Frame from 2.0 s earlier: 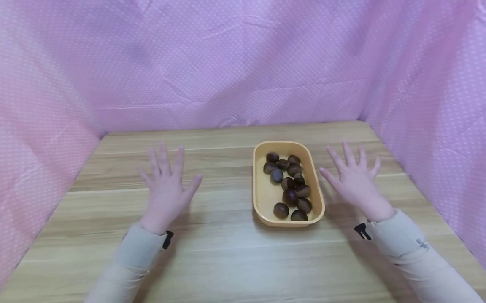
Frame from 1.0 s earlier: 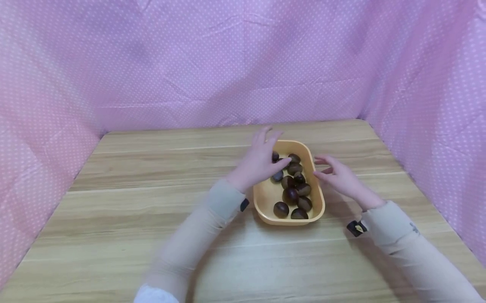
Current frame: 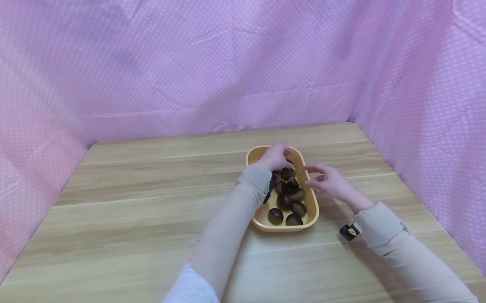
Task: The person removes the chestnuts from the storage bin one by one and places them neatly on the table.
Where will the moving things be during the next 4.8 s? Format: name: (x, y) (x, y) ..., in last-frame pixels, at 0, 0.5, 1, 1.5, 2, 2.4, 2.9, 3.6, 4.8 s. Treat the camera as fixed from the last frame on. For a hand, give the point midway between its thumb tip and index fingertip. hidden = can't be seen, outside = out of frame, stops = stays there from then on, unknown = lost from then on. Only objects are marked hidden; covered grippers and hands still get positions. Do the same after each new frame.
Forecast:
brown chestnut: (287, 164) (287, 164) (289, 165) (289, 164) (292, 160) (290, 155) (287, 155) (251, 161) (220, 174)
left hand: (292, 160) (289, 163) (286, 167) (289, 167) (294, 162) (293, 156) (289, 155) (252, 162) (219, 175)

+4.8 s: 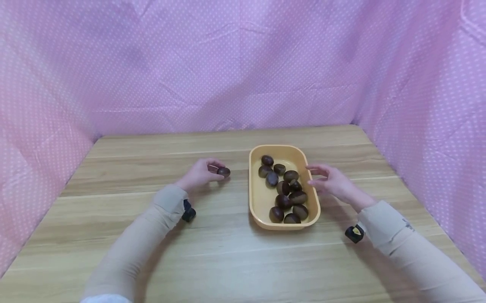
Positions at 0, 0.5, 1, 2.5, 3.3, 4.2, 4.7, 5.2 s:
left hand: (222, 173) (221, 175) (222, 175) (246, 155) (297, 139) (302, 159) (299, 169) (295, 174)

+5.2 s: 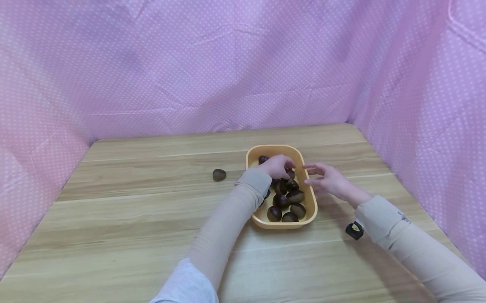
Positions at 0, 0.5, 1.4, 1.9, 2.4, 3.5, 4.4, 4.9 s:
brown chestnut: (289, 174) (289, 175) (292, 170) (294, 166) (291, 170) (261, 179) (201, 174) (197, 174)
left hand: (292, 173) (290, 176) (294, 172) (297, 169) (294, 172) (263, 182) (203, 176) (197, 174)

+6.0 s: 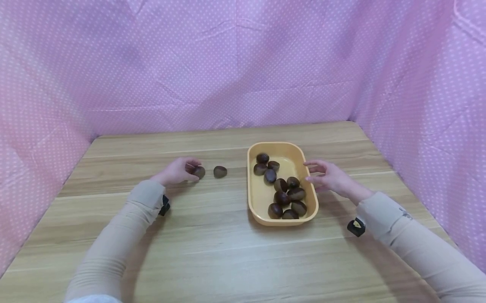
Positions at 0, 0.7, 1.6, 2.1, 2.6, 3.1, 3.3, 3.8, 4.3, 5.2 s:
left hand: (196, 172) (203, 161) (285, 150) (303, 154) (303, 170) (300, 177) (299, 181) (297, 183) (296, 184) (299, 180)

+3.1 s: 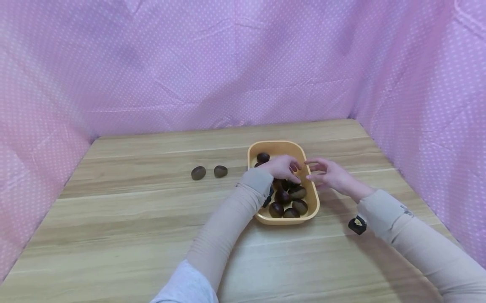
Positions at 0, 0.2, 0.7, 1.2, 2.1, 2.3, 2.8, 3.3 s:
dark brown chestnut: (294, 183) (294, 183) (295, 182) (296, 181) (295, 177) (296, 176) (296, 170) (290, 160)
left hand: (301, 176) (300, 180) (298, 182) (297, 183) (299, 178) (300, 179) (301, 174) (295, 162)

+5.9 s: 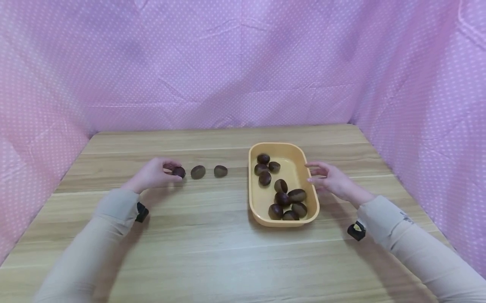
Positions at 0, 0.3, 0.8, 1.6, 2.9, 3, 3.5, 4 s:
left hand: (178, 173) (177, 171) (174, 171) (166, 159) (221, 160) (227, 157) (269, 147) (303, 152)

